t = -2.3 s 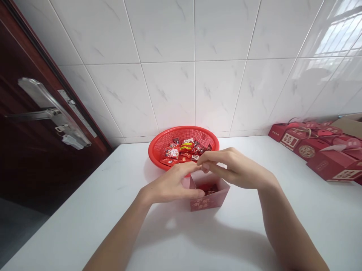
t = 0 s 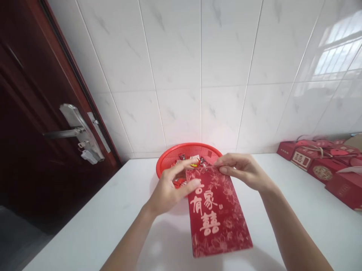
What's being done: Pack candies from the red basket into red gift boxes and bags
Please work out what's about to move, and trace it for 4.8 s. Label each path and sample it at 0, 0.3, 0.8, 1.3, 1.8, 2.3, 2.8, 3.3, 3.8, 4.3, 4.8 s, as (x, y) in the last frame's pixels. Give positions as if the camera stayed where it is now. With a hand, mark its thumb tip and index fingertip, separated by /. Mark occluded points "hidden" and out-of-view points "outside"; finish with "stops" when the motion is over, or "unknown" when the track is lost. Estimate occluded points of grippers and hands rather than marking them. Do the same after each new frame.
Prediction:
red floral gift bag: (216, 210) (212, 205) (210, 201) (208, 200) (206, 197) (207, 200) (205, 196) (205, 193) (205, 191) (206, 193) (207, 194)
left hand: (199, 179)/(199, 161) (197, 179)/(200, 171) (197, 178)/(201, 176) (197, 175)/(199, 167) (196, 171)/(196, 164) (198, 172)/(200, 170) (197, 171)/(199, 170) (197, 170)/(199, 169) (197, 170)/(199, 169) (199, 171)/(201, 169) (201, 173)/(203, 169)
right hand: (219, 169)/(214, 168) (219, 172)/(214, 171) (215, 170)/(211, 167) (213, 168)/(211, 172) (209, 167)/(209, 172) (211, 170)/(213, 175) (211, 170)/(207, 172) (210, 169)/(208, 173) (209, 169)/(207, 172) (209, 173)/(205, 174) (208, 176)/(206, 177)

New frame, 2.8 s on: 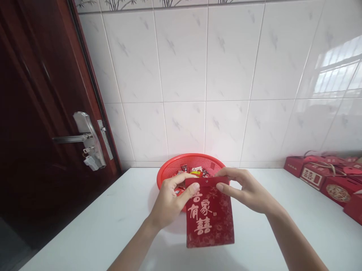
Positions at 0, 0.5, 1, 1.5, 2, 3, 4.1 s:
red floral gift bag: (209, 212) (208, 208) (208, 206) (209, 208) (211, 210) (211, 211) (217, 224)
left hand: (200, 183)/(202, 183) (200, 182)/(203, 181) (200, 182)/(203, 181) (202, 183)/(204, 181) (204, 185)/(207, 181) (205, 186)/(208, 184) (214, 199)/(215, 201)
right hand: (215, 182)/(211, 185) (214, 181)/(212, 186) (214, 181)/(211, 185) (213, 185)/(209, 186) (212, 189)/(209, 190) (213, 189)/(208, 189) (230, 206)/(228, 207)

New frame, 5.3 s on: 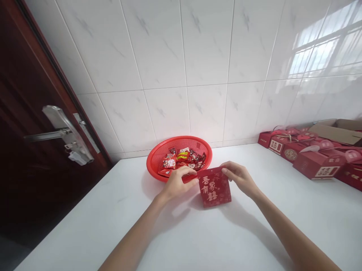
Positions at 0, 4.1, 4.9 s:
red floral gift bag: (214, 187) (282, 176) (282, 176)
left hand: (198, 179)/(198, 176) (168, 177)/(167, 176) (157, 181)/(157, 184)

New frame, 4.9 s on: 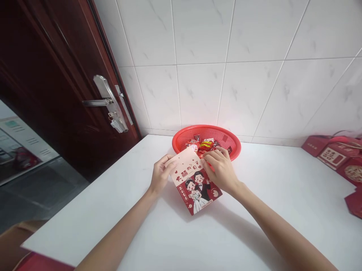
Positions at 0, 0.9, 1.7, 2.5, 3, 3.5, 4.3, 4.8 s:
bride and groom gift bag: (193, 181) (195, 196) (203, 206) (196, 194) (185, 192) (193, 183) (199, 180) (201, 179)
left hand: (178, 161)/(178, 164) (187, 166)/(187, 166) (191, 171)/(193, 172) (187, 171)/(187, 171) (179, 164)/(178, 165) (180, 162)/(182, 162) (184, 172)/(187, 166) (188, 147)/(189, 149)
right hand: (203, 158)/(202, 165) (203, 164)/(197, 156) (207, 164)/(200, 169) (199, 175)/(193, 168) (195, 173)/(193, 174) (207, 157)/(204, 162) (213, 152)/(214, 162) (215, 153)/(218, 164)

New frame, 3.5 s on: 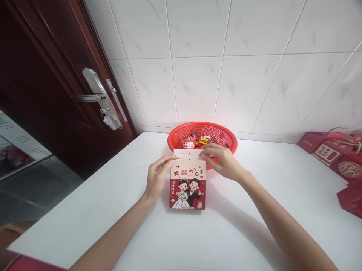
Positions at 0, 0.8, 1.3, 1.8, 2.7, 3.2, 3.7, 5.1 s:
bride and groom gift bag: (188, 181) (194, 178) (197, 175) stops
left hand: (174, 160)/(177, 159) (179, 170)/(181, 163) (183, 144)/(185, 146) (208, 157)/(211, 153) (209, 151)/(207, 150) (211, 151)/(217, 149) (213, 152)/(213, 151) (219, 137)/(217, 134)
right hand: (203, 155)/(199, 160) (209, 150)/(209, 160) (211, 150)/(214, 162) (213, 153)/(213, 163) (225, 139)/(223, 144) (225, 140)/(223, 143) (225, 140)/(223, 143) (218, 137)/(219, 136)

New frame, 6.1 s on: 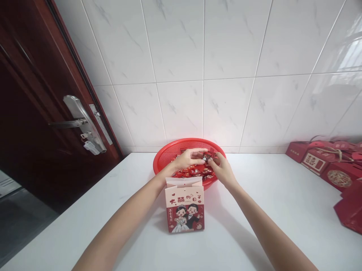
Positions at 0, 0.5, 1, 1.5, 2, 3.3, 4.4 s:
left hand: (206, 163)/(210, 151) (206, 163)/(205, 151) (207, 164)/(205, 154) (208, 160)/(206, 157) (209, 157)/(203, 157) (207, 154)/(205, 160) (207, 156)/(202, 158)

